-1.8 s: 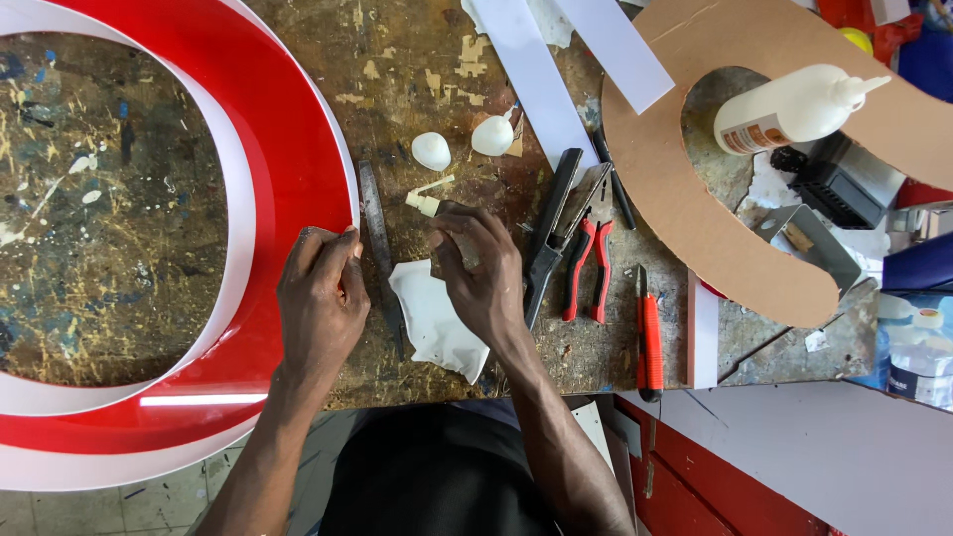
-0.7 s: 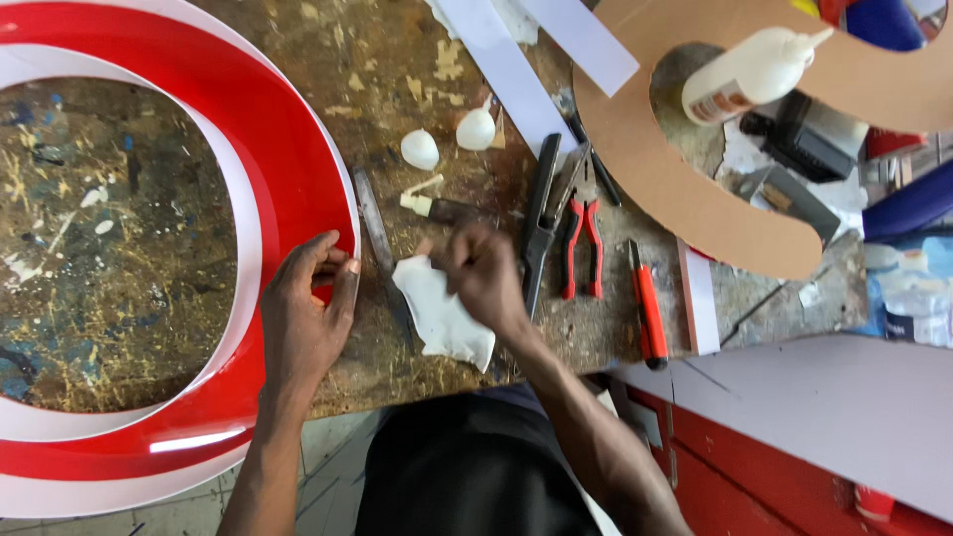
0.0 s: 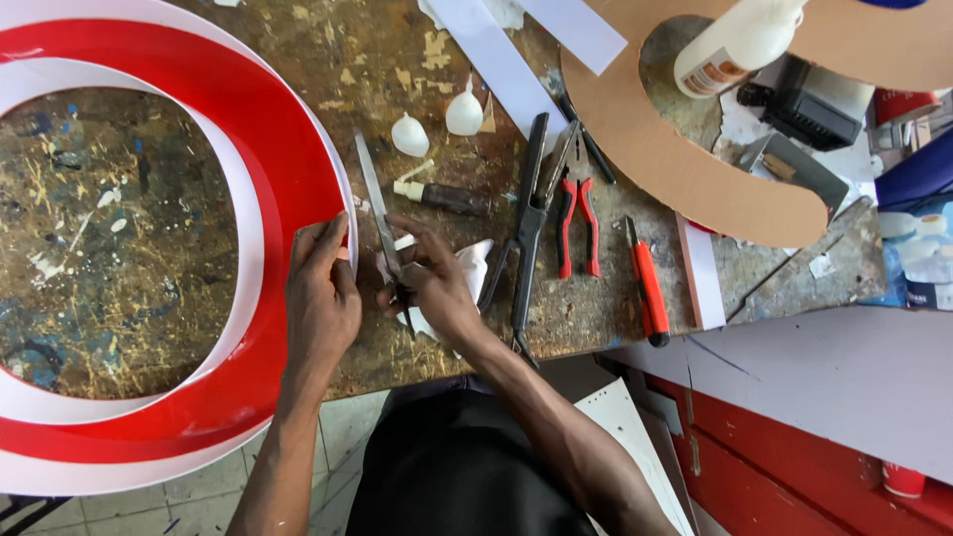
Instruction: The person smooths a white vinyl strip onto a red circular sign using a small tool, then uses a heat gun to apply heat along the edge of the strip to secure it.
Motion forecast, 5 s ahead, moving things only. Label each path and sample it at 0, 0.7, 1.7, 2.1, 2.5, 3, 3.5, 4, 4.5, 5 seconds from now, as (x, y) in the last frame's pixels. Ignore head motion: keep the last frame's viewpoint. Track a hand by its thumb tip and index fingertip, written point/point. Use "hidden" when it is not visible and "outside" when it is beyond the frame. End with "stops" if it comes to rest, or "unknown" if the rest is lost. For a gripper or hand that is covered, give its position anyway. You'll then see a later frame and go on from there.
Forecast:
flat metal file: (384, 234) (352, 231) (350, 224) (350, 208) (352, 225) (352, 222) (352, 222) (346, 225) (345, 205) (340, 210)
left hand: (342, 250)/(343, 215) (340, 247)/(341, 201) (336, 254)/(339, 208) (337, 249)/(340, 204) (335, 250)/(336, 206) (338, 247)/(341, 204) (344, 247)/(340, 206) (331, 250)/(335, 208) (332, 228)/(332, 190) (326, 230)/(322, 192)
right hand: (408, 275)/(394, 217) (358, 260)/(348, 218) (358, 270)/(353, 234) (358, 249)/(350, 213) (357, 276)/(353, 235) (364, 288)/(353, 235) (366, 296)/(355, 236) (359, 296)/(343, 243) (355, 242)/(348, 206) (353, 250)/(344, 208)

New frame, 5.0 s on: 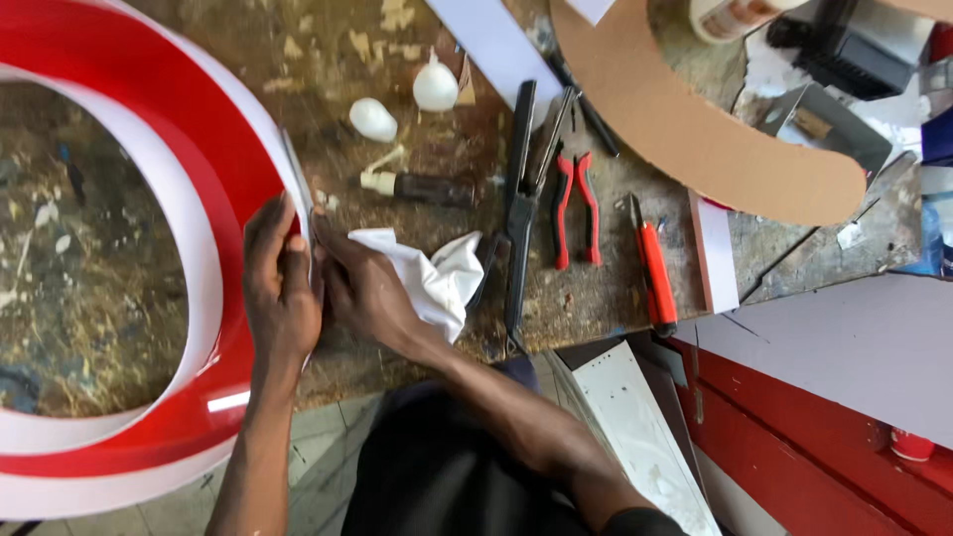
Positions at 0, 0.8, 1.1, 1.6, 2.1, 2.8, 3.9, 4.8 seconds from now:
red and white ring-shaped sign: (241, 238) (242, 226) (242, 229) (240, 226) (240, 228) (238, 228) (177, 240) (237, 229)
flat metal file: (305, 211) (317, 217) (314, 216) (311, 210) (308, 206) (304, 221) (329, 228) (319, 224)
left hand: (292, 235)/(283, 192) (293, 240)/(291, 195) (297, 240)/(291, 193) (298, 236)/(291, 191) (298, 242)/(292, 195) (300, 247)/(292, 206) (281, 339)/(208, 271) (317, 250)/(290, 211)
right hand: (323, 257)/(309, 209) (318, 259)/(312, 217) (321, 275)/(312, 226) (325, 272)/(310, 227) (326, 274)/(309, 226) (321, 288)/(302, 236) (363, 287)/(349, 237) (335, 267)/(330, 232)

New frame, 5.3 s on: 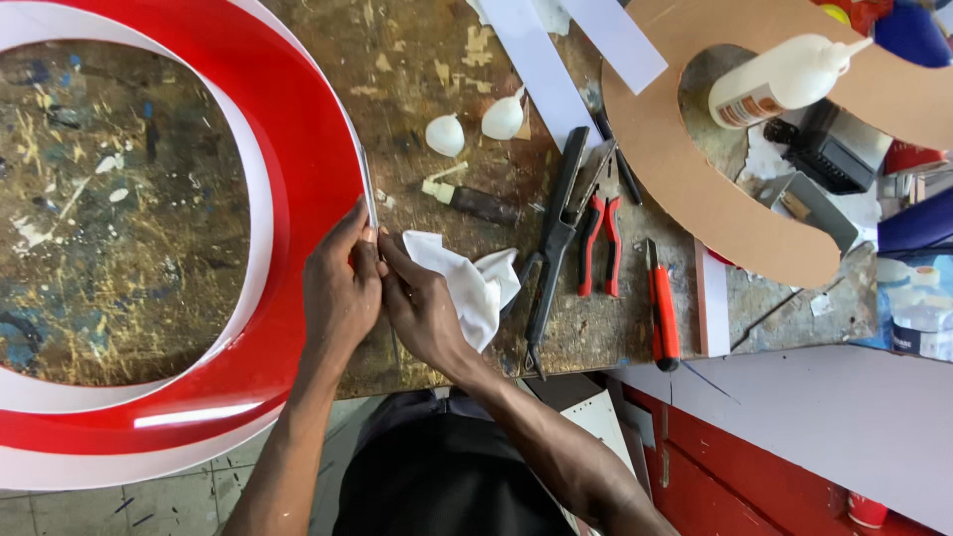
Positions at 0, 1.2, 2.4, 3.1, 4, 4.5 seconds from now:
red and white ring-shaped sign: (301, 208) (282, 221) (307, 231) (313, 220) (307, 216) (308, 236)
flat metal file: (375, 234) (390, 224) (378, 220) (376, 216) (372, 214) (375, 230)
left hand: (365, 235)/(365, 204) (341, 227)/(323, 168) (356, 244)/(351, 205) (374, 244)/(370, 198) (372, 223)/(364, 182) (371, 236)/(364, 209)
right hand: (381, 268)/(373, 230) (393, 230)/(388, 199) (382, 273)/(374, 230) (391, 245)/(381, 220) (390, 256)/(377, 221) (390, 258)/(381, 224)

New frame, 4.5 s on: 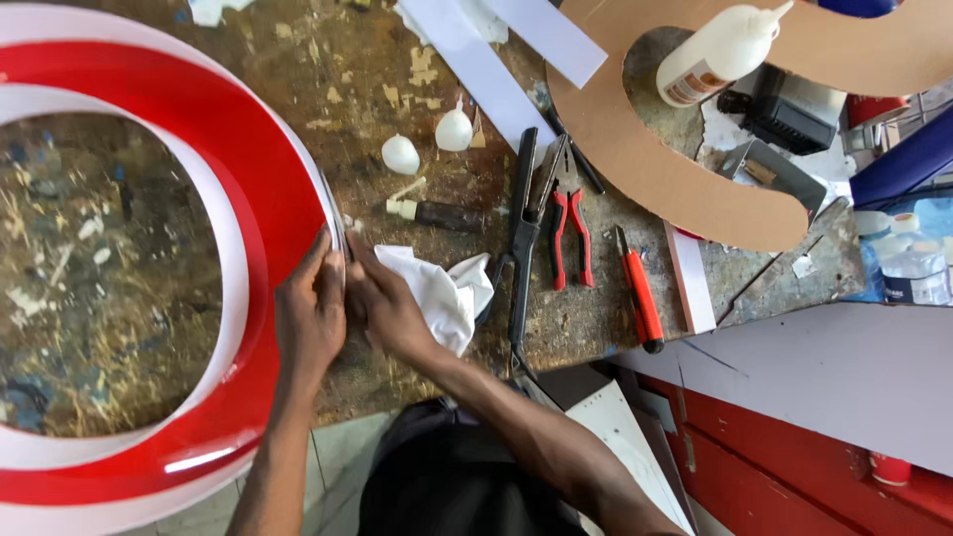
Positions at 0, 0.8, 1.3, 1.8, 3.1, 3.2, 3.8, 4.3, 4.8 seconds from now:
red and white ring-shaped sign: (274, 261) (273, 250) (263, 249) (270, 248) (258, 236) (260, 228) (269, 236) stops
flat metal file: (341, 246) (336, 236) (340, 232) (376, 264) (383, 270) (384, 270) (349, 246) (332, 218) (335, 230)
white cloth: (442, 293) (442, 293) (442, 293) (442, 293) (442, 293) (442, 293) (433, 272) (426, 266) (426, 266)
left hand: (334, 252)/(327, 227) (336, 247)/(328, 218) (327, 245)/(307, 202) (303, 237)/(293, 184) (322, 207)/(310, 249) (308, 198)/(319, 252) (321, 240)/(316, 213) (329, 233)/(327, 206) (323, 230)/(326, 202)
right hand: (359, 271)/(347, 239) (348, 266)/(336, 227) (356, 253)/(343, 215) (378, 305)/(384, 257) (407, 302)/(388, 271) (410, 302)/(389, 271) (355, 300)/(353, 261) (347, 276)/(341, 230) (349, 302)/(341, 245)

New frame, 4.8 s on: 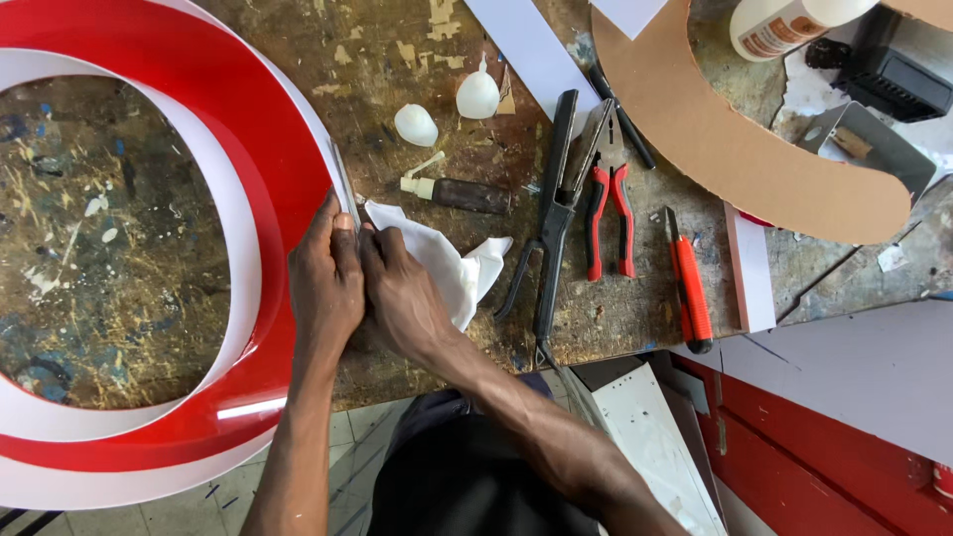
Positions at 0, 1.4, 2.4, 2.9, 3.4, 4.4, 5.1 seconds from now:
flat metal file: (353, 216) (344, 196) (353, 223) (358, 231) (357, 237) (357, 215) (352, 223)
left hand: (337, 220)/(341, 188) (337, 219)/(335, 190) (339, 219)/(342, 190) (344, 217)/(351, 199) (333, 218)/(365, 218) (332, 222)/(353, 248) (329, 213)/(355, 245)
right hand: (369, 293)/(359, 232) (370, 262)/(359, 215) (360, 271)/(356, 226) (370, 297)/(362, 241) (366, 290)/(355, 230) (359, 251)/(354, 204) (357, 268)/(351, 223)

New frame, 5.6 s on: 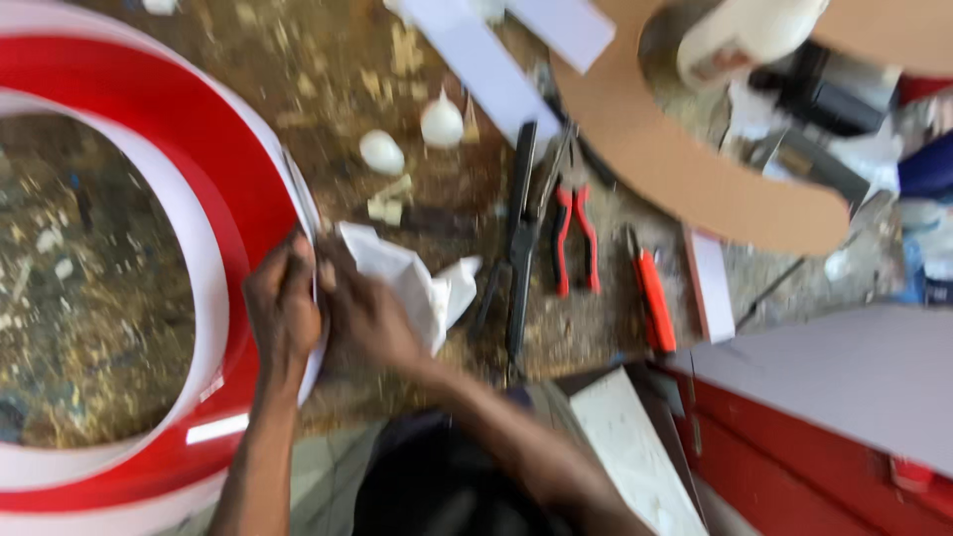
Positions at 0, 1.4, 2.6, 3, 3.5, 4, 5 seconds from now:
red and white ring-shaped sign: (246, 268) (218, 277) (221, 285) (201, 258) (208, 281) (225, 300) (218, 270)
flat metal file: (313, 231) (308, 254) (316, 206) (308, 238) (311, 231) (312, 205) (315, 237)
left hand: (298, 240)/(325, 269) (305, 277)/(271, 211) (326, 265)/(285, 183) (310, 250)/(268, 165) (321, 268)/(289, 193) (330, 284)/(300, 219) (322, 261)/(288, 189)
right hand: (324, 267)/(304, 259) (339, 326)/(323, 271) (338, 280)/(316, 212) (342, 322)/(324, 258) (345, 315)/(323, 252) (343, 282)/(317, 241) (350, 328)/(329, 272)

